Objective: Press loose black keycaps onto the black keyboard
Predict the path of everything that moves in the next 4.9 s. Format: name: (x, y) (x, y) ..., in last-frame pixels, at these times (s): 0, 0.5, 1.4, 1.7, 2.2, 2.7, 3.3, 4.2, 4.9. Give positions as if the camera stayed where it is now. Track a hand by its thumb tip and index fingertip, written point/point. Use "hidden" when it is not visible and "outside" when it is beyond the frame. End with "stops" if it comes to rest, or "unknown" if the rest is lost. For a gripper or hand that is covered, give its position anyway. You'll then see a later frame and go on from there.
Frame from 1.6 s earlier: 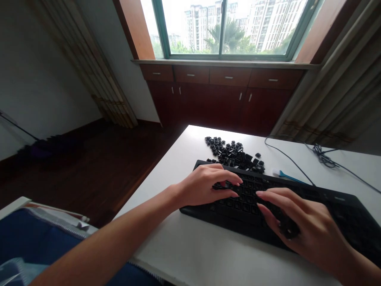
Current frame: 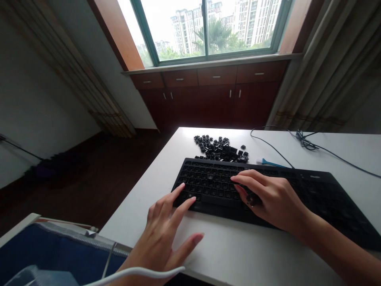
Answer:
black-handled wire keycap puller: (249, 197) (261, 179) (337, 201) (225, 216) (207, 211) (216, 194) (183, 181) (212, 215) (215, 212)
left hand: (192, 228)/(195, 199) (196, 222)/(198, 197) (195, 222)/(198, 198) (195, 225)/(193, 197) (176, 210)/(176, 188) (178, 213)/(177, 189) (178, 212)/(175, 186) (204, 149)/(205, 142) (204, 150)/(205, 150)
right hand: (244, 189)/(233, 181) (252, 177)/(245, 167) (309, 189)/(304, 178) (219, 208)/(206, 201) (203, 206)/(192, 203) (198, 186)/(206, 201) (167, 167)/(185, 197) (201, 206)/(195, 201) (202, 204)/(202, 196)

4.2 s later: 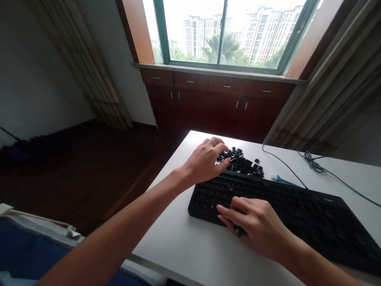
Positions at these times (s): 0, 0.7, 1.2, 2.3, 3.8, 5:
black-handled wire keycap puller: (238, 230) (241, 227) (235, 227) (250, 200) (245, 194) (248, 200)
left hand: (229, 160)/(229, 153) (224, 159)/(223, 160) (224, 160)/(224, 162) (225, 161)/(225, 162) (234, 197)/(248, 183) (228, 191)/(240, 186)
right hand: (225, 218)/(218, 212) (227, 217)/(225, 208) (226, 213)/(222, 210) (249, 192)/(245, 196) (249, 203)/(243, 188) (242, 204)/(240, 191)

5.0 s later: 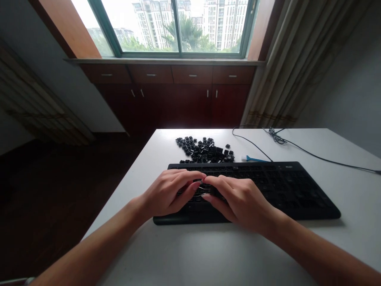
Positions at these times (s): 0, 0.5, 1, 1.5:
black-handled wire keycap puller: (213, 191) (216, 212) (203, 237) (198, 229)
left hand: (194, 187)/(204, 179) (196, 186)/(205, 178) (197, 188)/(205, 183) (202, 197)/(206, 194)
right hand: (207, 197)/(205, 184) (213, 212)/(206, 204) (203, 237)/(201, 247) (197, 228)/(198, 231)

